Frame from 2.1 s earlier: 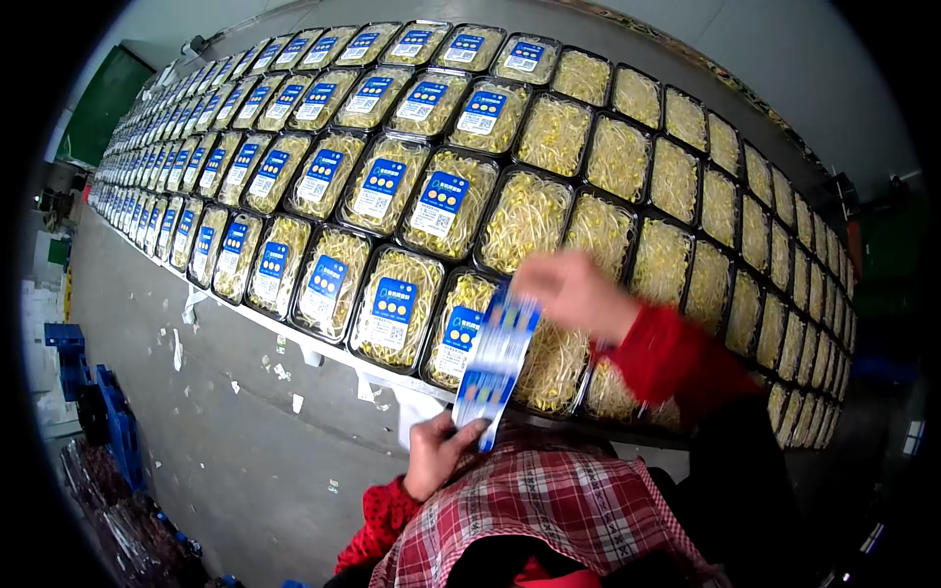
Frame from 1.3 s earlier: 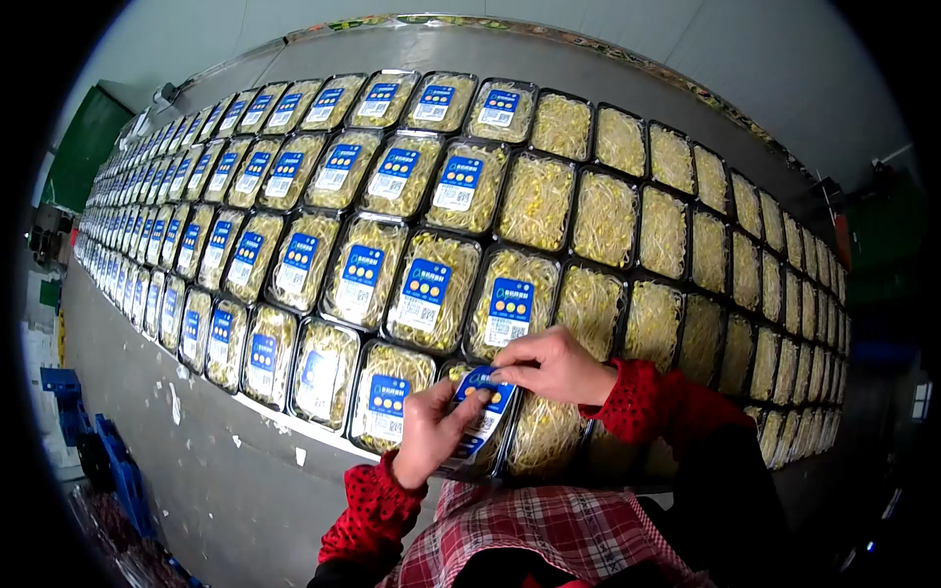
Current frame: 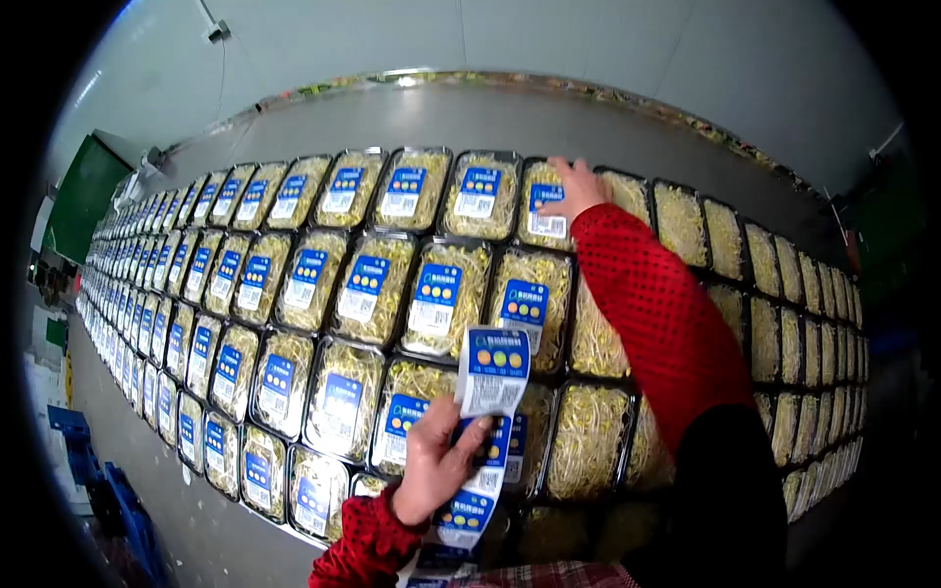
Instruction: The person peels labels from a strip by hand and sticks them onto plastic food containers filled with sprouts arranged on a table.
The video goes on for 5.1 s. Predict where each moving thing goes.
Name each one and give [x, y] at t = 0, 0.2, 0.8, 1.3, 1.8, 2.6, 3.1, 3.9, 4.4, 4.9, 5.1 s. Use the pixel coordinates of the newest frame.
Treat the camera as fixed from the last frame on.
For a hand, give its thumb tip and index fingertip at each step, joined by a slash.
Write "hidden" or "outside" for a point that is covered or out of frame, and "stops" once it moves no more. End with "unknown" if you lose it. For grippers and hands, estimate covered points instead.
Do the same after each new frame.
strip of blue labels: [482, 444] [485, 458] [542, 444] [528, 461] [511, 522] [535, 536] [546, 573] outside outside outside outside
blue and white label: [496, 370] [511, 357] [619, 208] stops
blue and white label: hidden hidden [552, 353] [570, 368] [569, 418] [600, 320] stops
blue and white label: hidden hidden hidden hidden hidden [557, 468] [599, 465] [584, 441] stops
blue and white label: hidden hidden hidden hidden hidden hidden [553, 533] outside [538, 546] stops
blue and white label: hidden hidden hidden hidden hidden hidden hidden hidden outside outside [632, 585]
left hand: [485, 422]/[485, 407] [496, 415]/[494, 397] [556, 379]/[552, 375] [560, 419]/[562, 400] [568, 448]/[566, 437] [548, 512]/[543, 499] [551, 565]/[542, 574] outside outside outside outside
right hand: [544, 209]/[559, 166] [522, 356]/[509, 332] [614, 204]/[623, 183] [595, 371]/[592, 342] [586, 443]/[595, 426] [574, 444]/[565, 398] [609, 456]/[613, 442] outside [547, 563]/[558, 536] outside [638, 574]/[648, 557]

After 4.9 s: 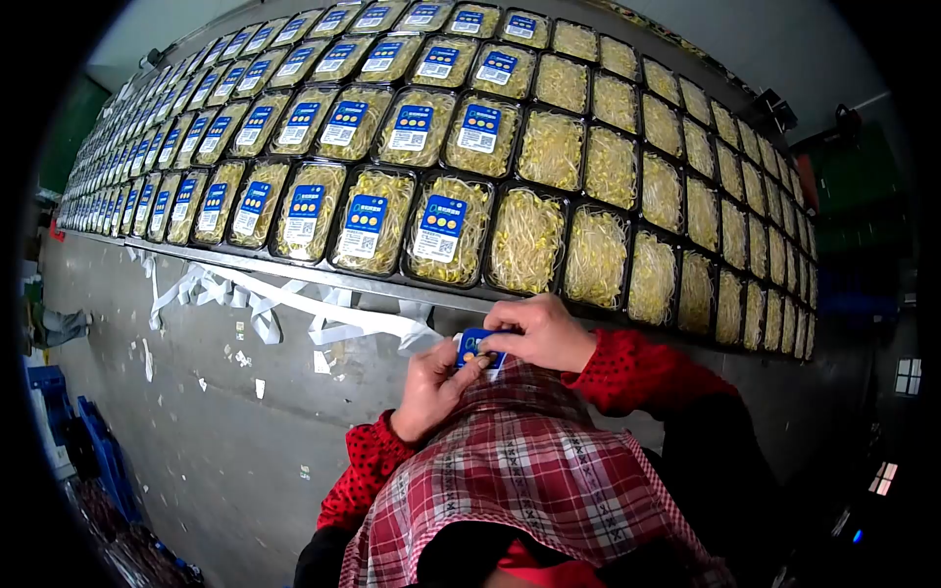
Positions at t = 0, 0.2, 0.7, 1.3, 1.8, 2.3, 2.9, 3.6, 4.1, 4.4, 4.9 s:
strip of blue labels: [476, 365] [498, 361] [529, 310] [555, 231] [549, 190] [543, 164] [553, 138] [549, 124] [587, 127] [573, 120] [577, 181]
blue and white label: [479, 350] [528, 235] [523, 241] stops
blue and white label: hidden [499, 348] [526, 305] [547, 140] stops
blue and white label: hidden hidden hidden [550, 211] [577, 74] [560, 82] stops
blue and white label: hidden hidden hidden hidden [548, 171] [550, 137] [556, 129] [570, 38] stops
blue and white label: hidden hidden hidden hidden hidden hidden hidden [557, 92] [625, 47] [615, 54] [617, 56]
blue and white label: hidden hidden hidden hidden hidden hidden hidden hidden [584, 110] [579, 98] [582, 173]
left hand: [478, 368]/[478, 356] [497, 380]/[497, 374] [523, 303]/[512, 299] [554, 238]/[550, 233] [549, 180]/[542, 187] [551, 140]/[545, 130] [567, 112]/[554, 117] [552, 100]/[547, 93] [587, 103]/[579, 108] [574, 97]/[570, 93] [589, 150]/[578, 155]
right hand: [484, 344]/[492, 328] [533, 220]/[541, 203] [538, 293]/[539, 281] [551, 161]/[545, 137] [586, 62]/[587, 58] [566, 110]/[561, 109] [571, 100]/[572, 98] [571, 76]/[565, 70] [628, 33]/[632, 32] [609, 60]/[616, 44] [634, 86]/[629, 84]

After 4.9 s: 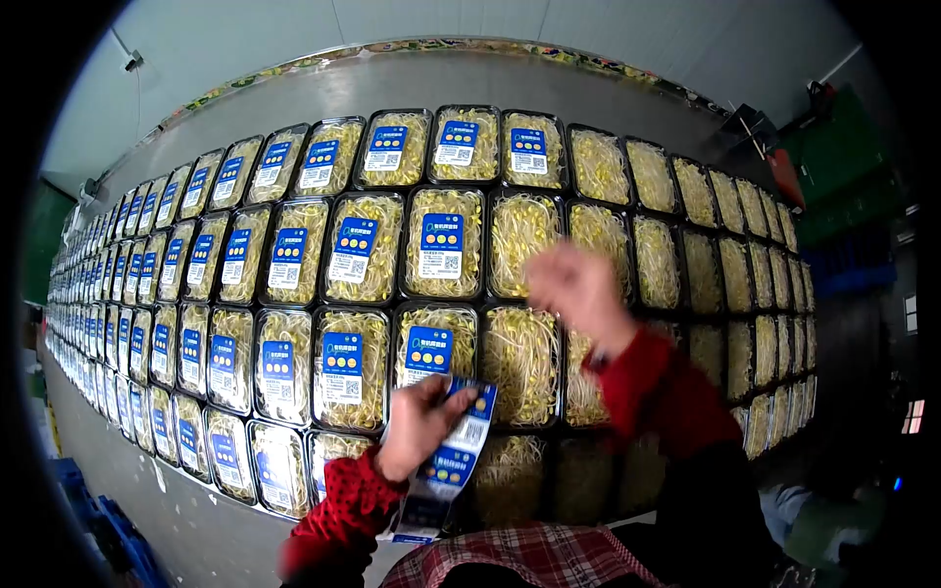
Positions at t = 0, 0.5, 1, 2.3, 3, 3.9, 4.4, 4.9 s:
strip of blue labels: [453, 453] [476, 454] [484, 457] [519, 572] outside [565, 583] [593, 554] [603, 522]
blue and white label: [470, 412] [488, 389] [523, 243] stops
blue and white label: hidden hidden [492, 393] [512, 368] stops
blue and white label: hidden hidden hidden [526, 541] [497, 484] stops
blue and white label: hidden hidden hidden hidden [515, 558] [579, 492] [579, 492] hidden
blue and white label: hidden hidden hidden hidden hidden [575, 559] [593, 543] [598, 380]
left hand: [469, 393]/[457, 399] [489, 389]/[477, 408] [490, 436]/[487, 427] [519, 575]/[517, 567] outside [566, 585]/[561, 577] [589, 549]/[586, 545] [608, 521]/[601, 520]
right hand: [526, 278]/[520, 269] [505, 365]/[501, 357] [514, 323]/[515, 282] [533, 570]/[526, 551] [518, 552]/[513, 520] [578, 559]/[570, 547] [610, 428]/[605, 416] [604, 379]/[603, 353]

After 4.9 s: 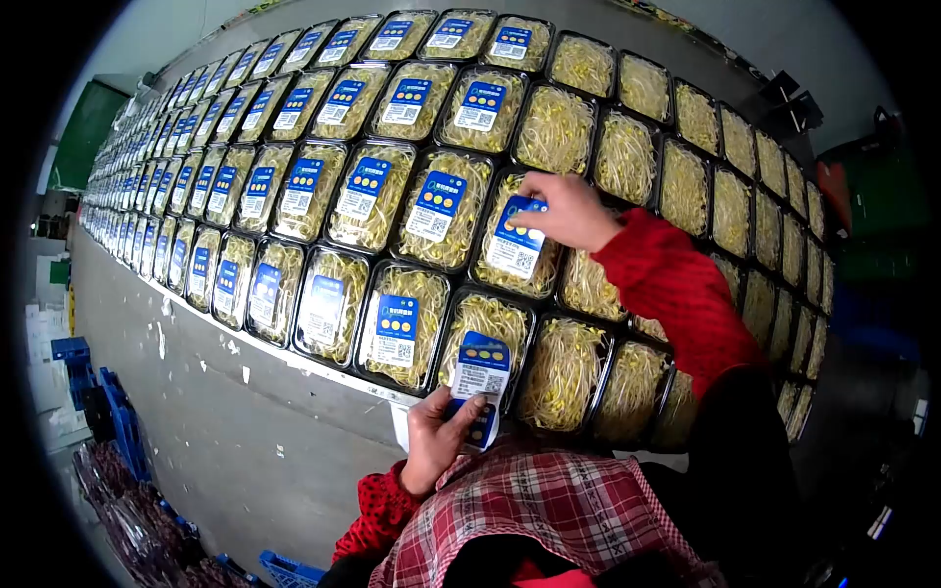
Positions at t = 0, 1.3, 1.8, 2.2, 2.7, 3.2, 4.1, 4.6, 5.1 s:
strip of blue labels: [476, 400] [490, 274] [521, 214] [521, 226] [570, 216] [540, 274] [563, 379] [561, 416] [554, 442]
blue and white label: [516, 235] hidden hidden [362, 188] stops
blue and white label: [481, 367] [405, 101] stops
blue and white label: hidden [532, 217] [577, 68] [512, 41] stops
blue and white label: hidden hidden [535, 152] [558, 161] [641, 86] stops
blue and white label: hidden hidden hidden hidden [576, 168] [588, 214] [621, 156] stops
blue and white label: hidden hidden hidden hidden hidden hidden [571, 346] [562, 394] [598, 257]
left hand: [480, 398]/[477, 397] [528, 219]/[520, 201] [529, 182]/[527, 176] [552, 174]/[546, 164] [581, 182]/[578, 175] [592, 218]/[587, 199] [572, 352]/[566, 344] [564, 385]/[553, 390] [553, 448]/[551, 438]
right hand: [515, 226]/[522, 203] [536, 214]/[541, 200] [569, 60]/[585, 43] [565, 152]/[567, 148] [633, 81]/[643, 64] [603, 199]/[601, 187] [589, 330]/[591, 317] [579, 378]/[578, 370] [602, 258]/[623, 208]

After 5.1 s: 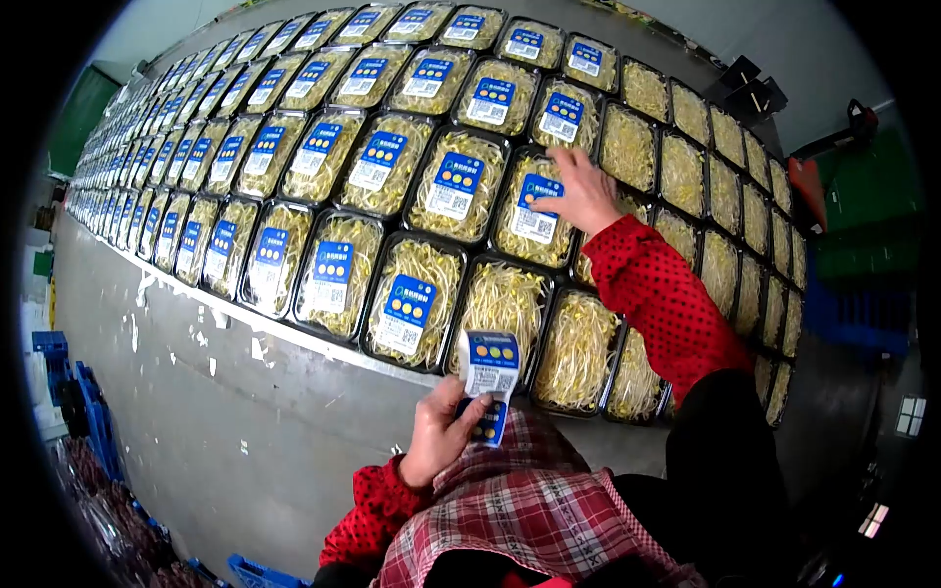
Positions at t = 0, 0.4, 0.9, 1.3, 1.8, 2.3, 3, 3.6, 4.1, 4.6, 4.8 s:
strip of blue labels: [487, 394] [478, 423] [472, 463] [527, 489] [545, 469] [584, 396] [616, 343] [631, 270] [646, 255] [651, 226] [644, 253]
blue and white label: [491, 365] [492, 404] [489, 324] stops
blue and white label: hidden hidden [475, 438] [527, 470] [573, 349] [491, 326] stops
blue and white label: hidden hidden hidden hidden [541, 424] [541, 342] [534, 207] stops
blue and white label: hidden hidden hidden hidden hidden hidden [603, 304] [622, 146] [559, 116] stops
blue and white label: hidden hidden hidden hidden hidden hidden hidden [635, 224] [674, 159] [643, 89] [643, 89]
left hand: [485, 400]/[484, 390] [489, 433]/[485, 417] [469, 472]/[463, 472] [524, 494]/[523, 481] [540, 481]/[541, 465] [592, 402]/[582, 410] [623, 312]/[619, 299] [629, 262]/[628, 241] [655, 221]/[643, 228] [652, 198]/[651, 185] [648, 199]/[644, 191]
right hand: [537, 203]/[556, 155] [486, 421]/[494, 399] [497, 377]/[506, 322] [537, 479]/[540, 465] [577, 386]/[578, 331] [609, 389]/[610, 381] [633, 296]/[629, 282] [630, 158]/[632, 127] [687, 133]/[683, 133] [651, 127]/[636, 122] [665, 166]/[663, 163]

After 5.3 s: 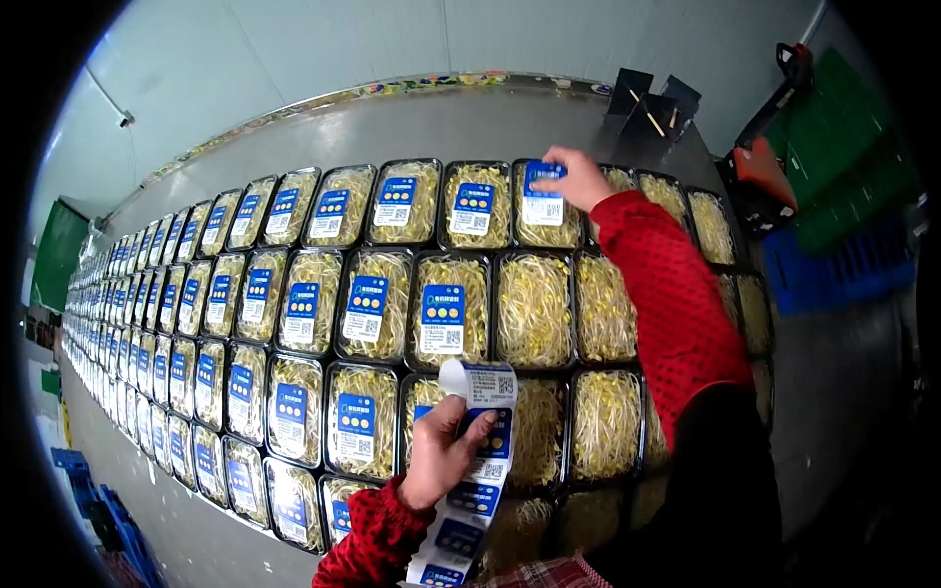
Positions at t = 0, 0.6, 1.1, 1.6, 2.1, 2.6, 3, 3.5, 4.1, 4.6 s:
strip of blue labels: [473, 470] [446, 517] [468, 512] [489, 568] [495, 578] outside outside outside outside [591, 571]
blue and white label: [488, 385] [485, 406] [528, 307] stops
blue and white label: hidden hidden [483, 435] [495, 531] [514, 438] stops
blue and white label: hidden hidden hidden hidden [503, 545] [504, 582] [506, 550] stops
blue and white label: hidden hidden hidden hidden hidden outside outside outside [588, 571] hidden
blue and white label: hidden hidden hidden hidden hidden hidden hidden outside outside [591, 426]
left hand: [492, 418]/[488, 409] [475, 430]/[469, 416] [473, 475]/[463, 474] [489, 539]/[483, 530] [490, 579]/[483, 576] outside outside outside outside [587, 584]/[583, 574]
right hand: [534, 186]/[543, 169] [484, 424]/[485, 403] [520, 315]/[528, 270] [496, 532]/[497, 518] [503, 528]/[497, 489] [503, 577]/[507, 570] outside outside outside [599, 438]/[603, 398]

